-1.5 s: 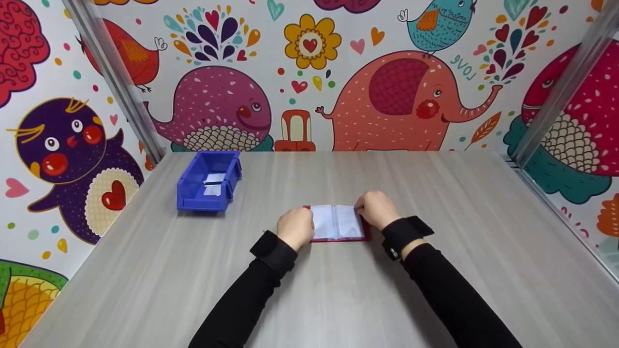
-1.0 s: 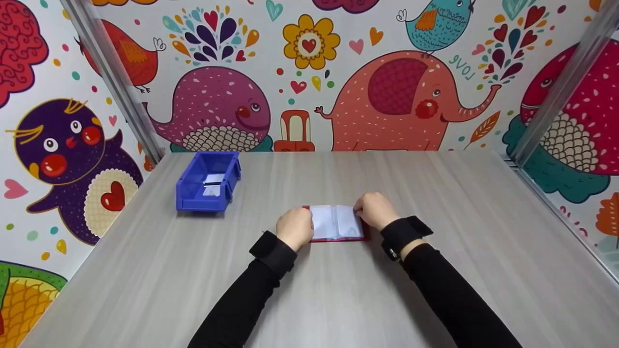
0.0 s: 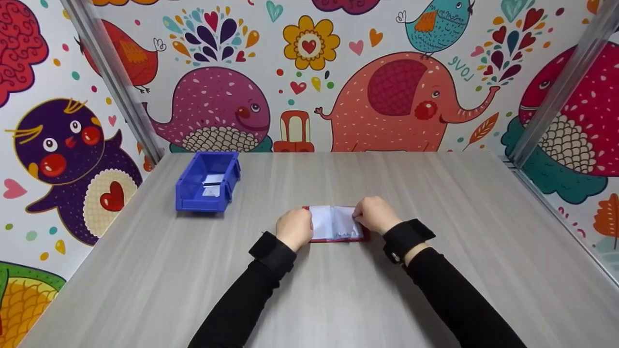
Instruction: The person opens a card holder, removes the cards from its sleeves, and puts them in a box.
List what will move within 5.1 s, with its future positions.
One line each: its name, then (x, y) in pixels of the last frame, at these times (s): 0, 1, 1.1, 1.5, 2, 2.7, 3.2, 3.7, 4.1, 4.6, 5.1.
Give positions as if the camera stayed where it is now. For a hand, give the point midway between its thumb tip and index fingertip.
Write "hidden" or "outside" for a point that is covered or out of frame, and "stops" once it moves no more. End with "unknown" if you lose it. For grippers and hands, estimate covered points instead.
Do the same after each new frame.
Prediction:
left hand: (306, 234) (307, 233) (307, 233) (306, 234) (311, 233) (333, 227) (338, 232) (336, 234) (331, 235) (330, 233) (326, 232)

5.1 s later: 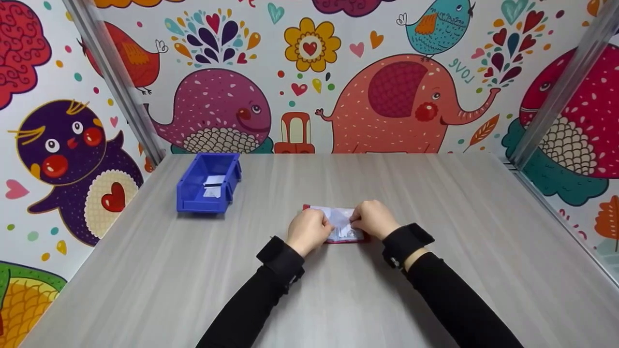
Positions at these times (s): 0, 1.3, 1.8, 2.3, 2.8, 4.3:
left hand: (327, 234) (307, 234) stops

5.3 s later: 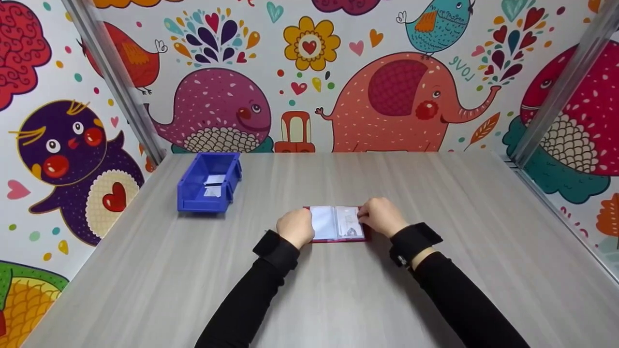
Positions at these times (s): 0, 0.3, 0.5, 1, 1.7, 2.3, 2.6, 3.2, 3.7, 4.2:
left hand: (308, 231) (308, 231) (308, 231) (308, 231) (314, 232) (328, 232) (328, 232) (332, 234) stops

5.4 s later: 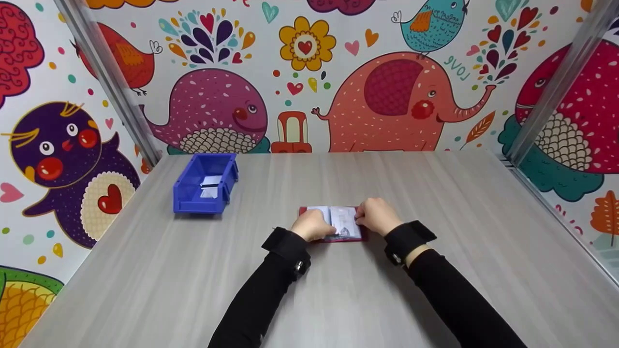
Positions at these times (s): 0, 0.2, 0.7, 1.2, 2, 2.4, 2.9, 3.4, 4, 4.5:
white printed card: (340, 222) (338, 222) (333, 222) (331, 221) (326, 219) (321, 217) (311, 210) (288, 194) (247, 169) (220, 166)
left hand: (329, 234) (327, 234) (323, 235) (317, 234) (307, 229) (300, 228) (292, 225) (274, 209) (238, 192) (218, 195)

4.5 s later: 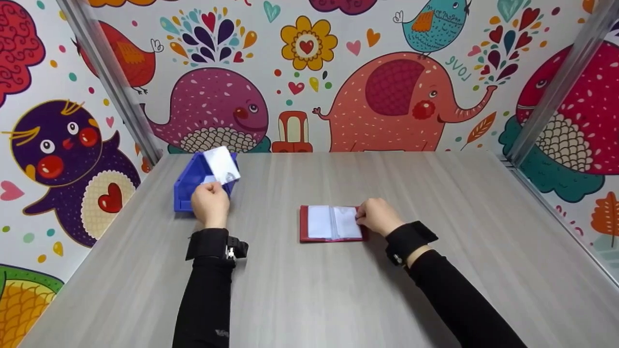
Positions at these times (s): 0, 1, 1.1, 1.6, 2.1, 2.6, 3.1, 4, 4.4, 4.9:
white printed card: (221, 165) (196, 177) (196, 177) (209, 187) stops
left hand: (218, 194) (197, 202) (198, 201) (201, 199) (205, 198) (221, 192) (245, 191) (297, 213) (309, 227) (309, 234)

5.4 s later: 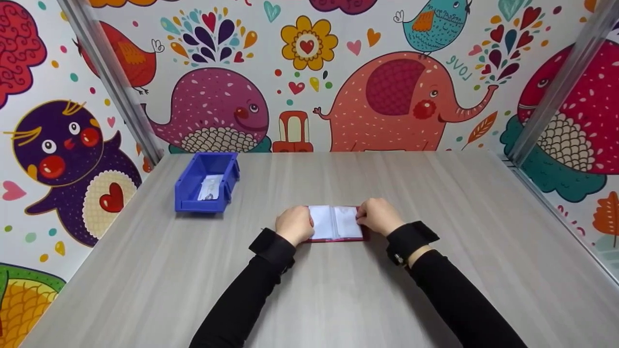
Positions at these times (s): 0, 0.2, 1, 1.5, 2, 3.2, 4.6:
left hand: (309, 234) (308, 234) (308, 234) (308, 234) (308, 234) (309, 234) (337, 229)

